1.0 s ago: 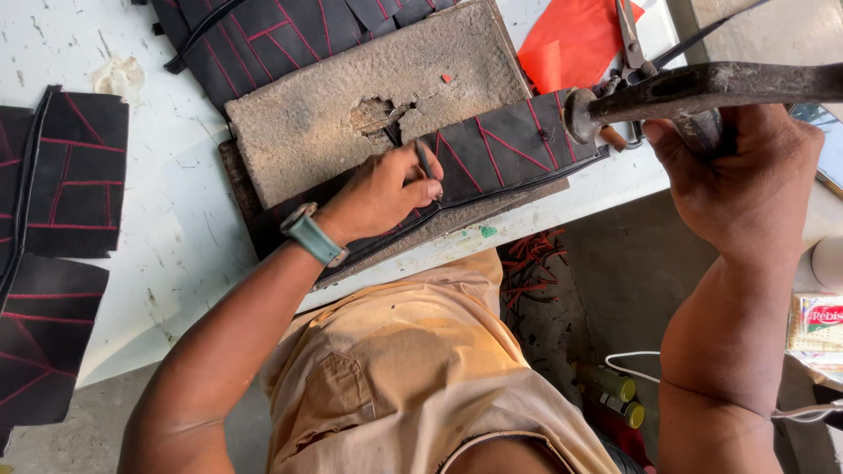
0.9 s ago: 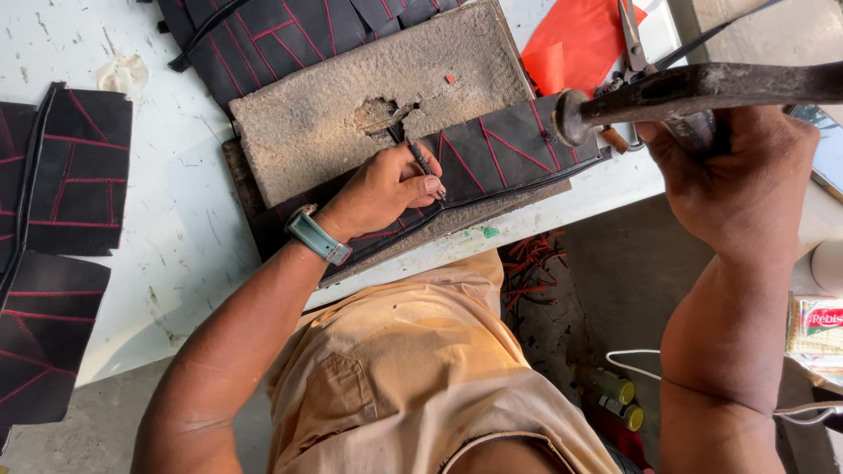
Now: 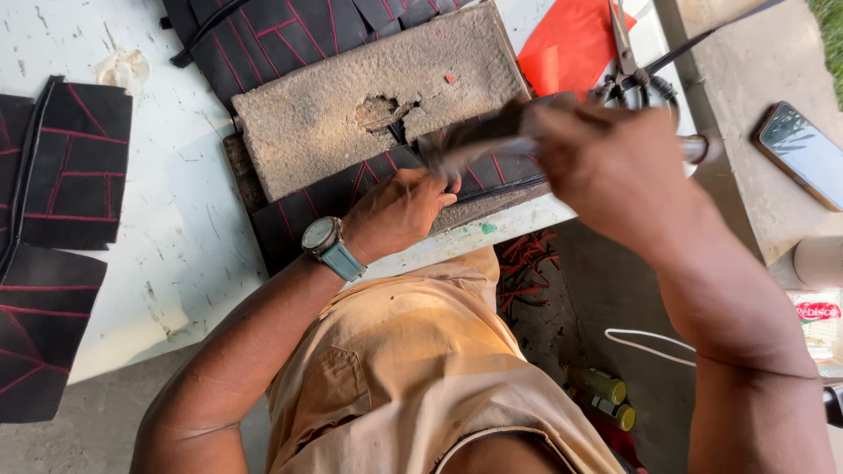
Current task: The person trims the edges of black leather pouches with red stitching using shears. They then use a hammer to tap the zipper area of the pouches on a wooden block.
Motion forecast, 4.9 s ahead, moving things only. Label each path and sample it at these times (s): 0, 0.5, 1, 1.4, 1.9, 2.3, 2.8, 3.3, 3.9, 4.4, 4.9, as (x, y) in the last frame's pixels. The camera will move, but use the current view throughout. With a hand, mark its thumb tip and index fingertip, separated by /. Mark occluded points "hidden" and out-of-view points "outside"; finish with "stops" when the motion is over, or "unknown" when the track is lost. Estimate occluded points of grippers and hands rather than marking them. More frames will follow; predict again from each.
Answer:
metal cobbler's hammer: (524, 137) (528, 131) (603, 111) (600, 98) (566, 127) (476, 119) (536, 11) (585, 99) (522, 140) (480, 150) (552, 63)
small metal punch: (445, 182) (448, 185) (415, 169) (418, 170) (443, 185) (437, 179) (434, 179) (458, 134) (337, 208) (340, 220) (347, 243)
black leather pouch with red stitching: (428, 163) (428, 163) (428, 163) (428, 163) (428, 163) (428, 163) (428, 163) (475, 145) (471, 152) stops
left hand: (454, 198)/(451, 180) (449, 198)/(444, 183) (429, 186)/(426, 180) (432, 183)/(428, 180) (443, 200)/(438, 188) (439, 198)/(433, 185) (441, 198)/(431, 184) (475, 137)/(463, 142) (353, 228)/(351, 224) (353, 238)/(348, 233) (355, 251)/(340, 243)
right hand: (585, 136)/(590, 142) (565, 143)/(567, 132) (587, 131)/(606, 102) (567, 117)/(579, 93) (572, 143)/(595, 154) (532, 98)/(533, 84) (548, 100)/(544, 90) (572, 123)/(587, 83) (500, 172)/(507, 135) (446, 181)/(453, 147) (495, 124)/(513, 88)

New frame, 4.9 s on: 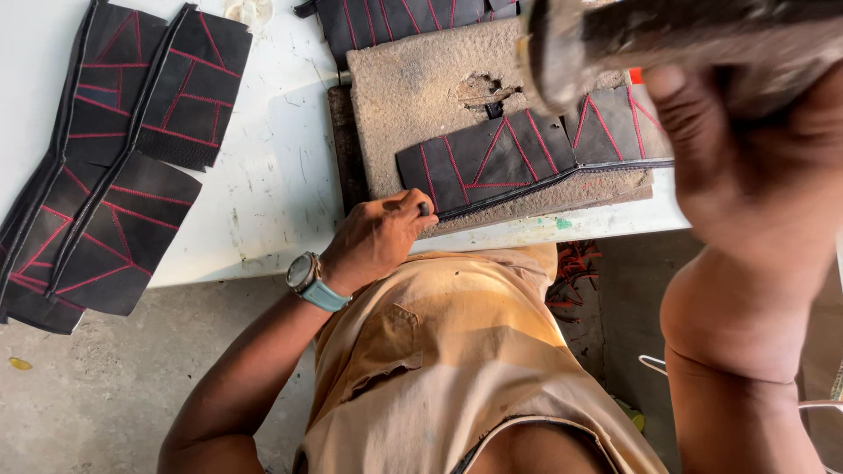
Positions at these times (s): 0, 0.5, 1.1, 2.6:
metal cobbler's hammer: (738, 46) (726, 103) (718, 141) (684, 105)
black leather pouch with red stitching: (566, 142) (566, 142) (566, 142) (449, 108)
left hand: (432, 219)/(420, 208) (432, 221)/(420, 210) (494, 170)/(460, 164) (291, 94)/(276, 107)
right hand: (649, 102)/(682, 68) (669, 108)/(674, 99) (651, 167)/(681, 144) (670, 120)/(691, 93)

